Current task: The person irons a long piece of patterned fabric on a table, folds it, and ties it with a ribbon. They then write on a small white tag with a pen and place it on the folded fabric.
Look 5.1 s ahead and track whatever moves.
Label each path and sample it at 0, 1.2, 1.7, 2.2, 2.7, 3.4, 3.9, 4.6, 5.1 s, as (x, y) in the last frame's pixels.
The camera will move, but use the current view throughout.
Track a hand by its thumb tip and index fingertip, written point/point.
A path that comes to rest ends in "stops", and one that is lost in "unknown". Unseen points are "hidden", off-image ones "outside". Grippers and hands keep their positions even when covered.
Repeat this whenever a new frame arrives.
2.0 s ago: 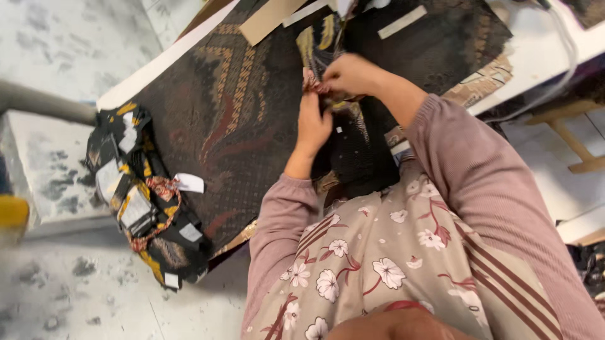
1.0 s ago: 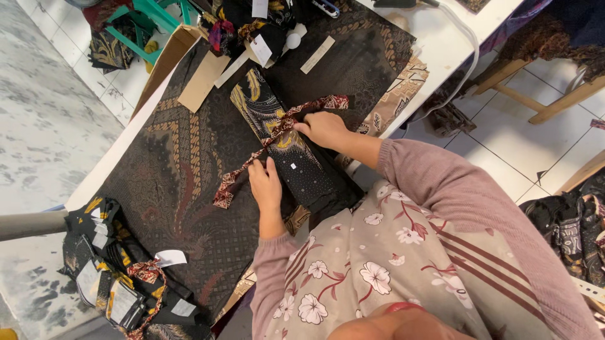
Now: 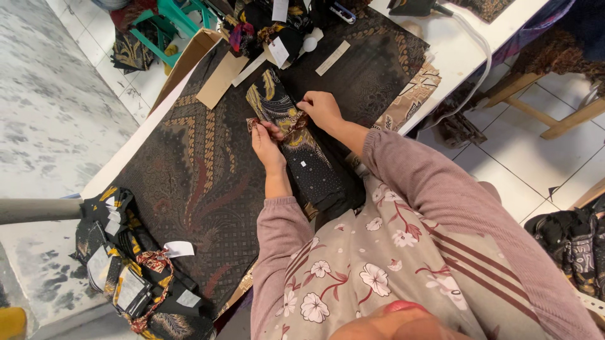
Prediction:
long folded black and gold batik fabric bundle: (301, 146) (301, 146) (301, 146) (301, 146) (305, 157) (263, 153) stops
red patterned fabric ribbon: (285, 130) (276, 137) (259, 136) (263, 136) (304, 141) (254, 147) stops
left hand: (257, 128)/(267, 128) (266, 135)/(267, 129) (269, 139)/(263, 126) (272, 142)/(266, 138) (291, 155)/(282, 149) (277, 224)/(277, 221) (329, 200)/(334, 204) (337, 218)/(338, 218) (337, 179)/(336, 166)
right hand: (299, 106)/(306, 106) (303, 144)/(302, 142) (277, 141)/(275, 138) (273, 139)/(277, 131) (321, 140)/(326, 131) (360, 112)/(358, 99) (405, 67)/(398, 53) (421, 51)/(418, 35) outside

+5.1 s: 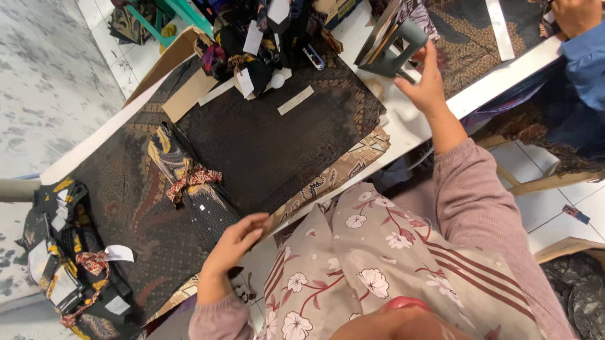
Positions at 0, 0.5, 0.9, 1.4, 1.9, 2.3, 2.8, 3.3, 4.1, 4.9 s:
white paper tag: hidden hidden hidden hidden hidden hidden (313, 52) (274, 183) (299, 173) (337, 175)
blue and white thread snips: (313, 57) (313, 57) (313, 57) (313, 57) (313, 57) (313, 57) (313, 57) (313, 57) (331, 128) (318, 114)
left hand: (260, 235)/(265, 219) (329, 64)/(331, 46) (317, 52)/(310, 33) (317, 27)/(308, 33) (319, 24)/(299, 13) (317, 27)/(304, 23) (303, 39)/(302, 39) (268, 169)/(275, 168) (305, 162)/(305, 161) (338, 185)/(355, 175)
right hand: (398, 81)/(426, 41) (413, 81)/(427, 53) (497, 19)/outside (471, 77)/(478, 61) (460, 79)/(463, 66) (456, 82)/(455, 71) (454, 82)/(454, 73) (321, 100)/(317, 89) (344, 134)/(334, 126) (451, 58)/(482, 23)

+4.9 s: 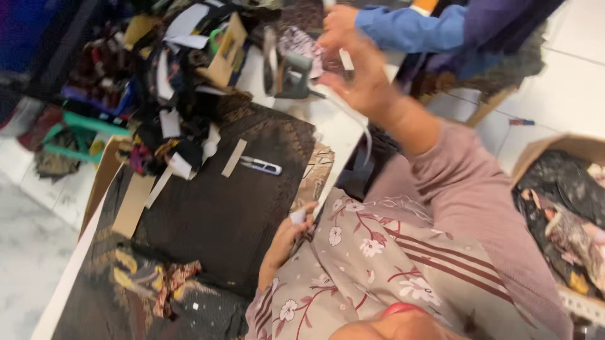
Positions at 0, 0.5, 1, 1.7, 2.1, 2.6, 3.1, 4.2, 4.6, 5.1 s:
white paper tag: (299, 216) (302, 158) (260, 207) (251, 219) (256, 209) (262, 215) (245, 222) (257, 221) (260, 207) (260, 207)
blue and white thread snips: (260, 165) (260, 165) (260, 165) (265, 176) (272, 200) (277, 202) (256, 163) (272, 152) stops
left hand: (303, 225)/(315, 207) (301, 164)/(302, 160) (261, 213)/(257, 217) (244, 219)/(243, 216) (251, 216)/(248, 211) (255, 216)/(252, 213) (240, 221)/(229, 213) (264, 224)/(244, 218) (270, 224)/(245, 219) (273, 220)/(249, 214)
right hand: (330, 85)/(336, 50) (551, 7)/outside (349, 82)/(353, 60) (265, 182)/(263, 177) (266, 212)/(269, 204) (269, 213)/(274, 206) (256, 178)/(248, 160) (318, 54)/(316, 36) (237, 129)/(235, 118) (256, 157)/(254, 157)

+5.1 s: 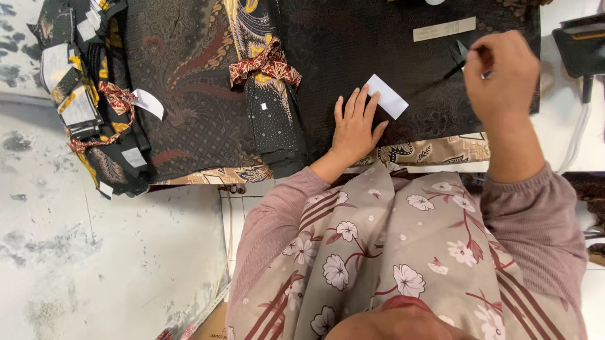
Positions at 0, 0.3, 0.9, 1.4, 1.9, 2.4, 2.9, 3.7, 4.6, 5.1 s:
black pen: (454, 70) (438, 93) (405, 148) (412, 107) outside outside outside (352, 4) (428, 105) (412, 99)
small black and yellow fabric bundle with tag: hidden hidden hidden hidden outside outside (336, 6) (358, 39) stops
left hand: (384, 124)/(375, 94) (383, 128)/(376, 98) (374, 120)/(384, 119) (305, 115)/(300, 98) (250, 114)/(251, 111) (253, 115)/(253, 112) (254, 116)/(255, 112) (257, 118)/(257, 114) (380, 126)/(381, 100) (377, 123)/(379, 99)
right hand: (482, 61)/(482, 59) (416, 98)/(428, 101) (393, 145)/(381, 122) (400, 102)/(393, 87) outside outside (349, 54)/(344, 38) outside (403, 95)/(401, 90) (388, 92)/(388, 89)

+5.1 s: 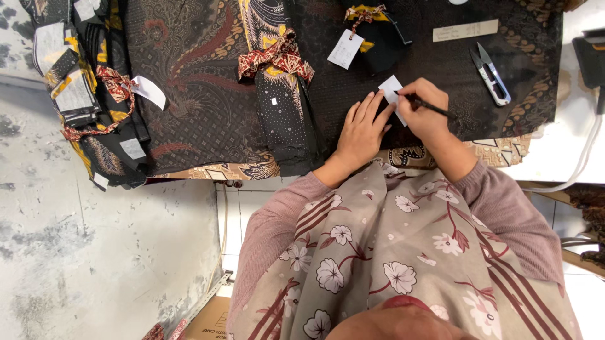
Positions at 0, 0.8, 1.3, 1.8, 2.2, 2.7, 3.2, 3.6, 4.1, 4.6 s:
white paper tag: (395, 97) (395, 97) (395, 97) (395, 97) (395, 97) (395, 97) (395, 97) (395, 97) (395, 97) (388, 109)
black pen: (426, 105) (424, 106) (420, 106) (436, 108) (430, 110) (432, 114) (438, 122) (430, 187) (441, 188) (490, 59)
left hand: (387, 127)/(392, 102) (384, 123)/(392, 106) (382, 121)/(393, 104) (382, 122)/(394, 106) (382, 122)/(393, 106) (380, 123)/(392, 107) (372, 114)/(386, 101) (363, 108)/(402, 101) (396, 137)/(427, 128) (386, 128)/(386, 109)
right hand: (402, 95)/(402, 93) (404, 103)/(402, 101) (401, 102)/(401, 100) (415, 102)/(413, 101) (412, 103)/(411, 101) (411, 108)/(409, 106) (417, 115)/(423, 114) (402, 164)/(407, 159) (413, 161)/(404, 139) (518, 46)/(517, 8)

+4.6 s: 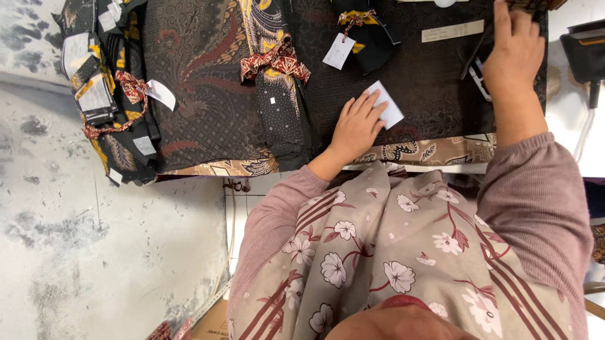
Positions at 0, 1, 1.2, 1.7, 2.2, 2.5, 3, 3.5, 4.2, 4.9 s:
white paper tag: (385, 104) (232, 133) (248, 117) (325, 119) (385, 90) stops
black pen: (475, 52) (448, 37) (448, 37) outside (413, 87) (422, 116) (475, 84) (431, 85) stops
left hand: (382, 122)/(383, 104) (219, 129)/(211, 124) (231, 112)/(228, 107) (312, 115)/(307, 100) (385, 113)/(386, 86) (388, 137)/(388, 125) (385, 127)/(391, 115) (380, 118)/(392, 103) (381, 119)/(396, 107) (380, 119)/(395, 107)
right hand: (503, 44)/(499, 9) (296, 56)/(294, 42) (243, 79)/(232, 59) (430, 18)/(433, 13) (428, 109)/(429, 101) (406, 133)/(401, 122) (445, 92)/(438, 87) (408, 103)/(411, 100) stops

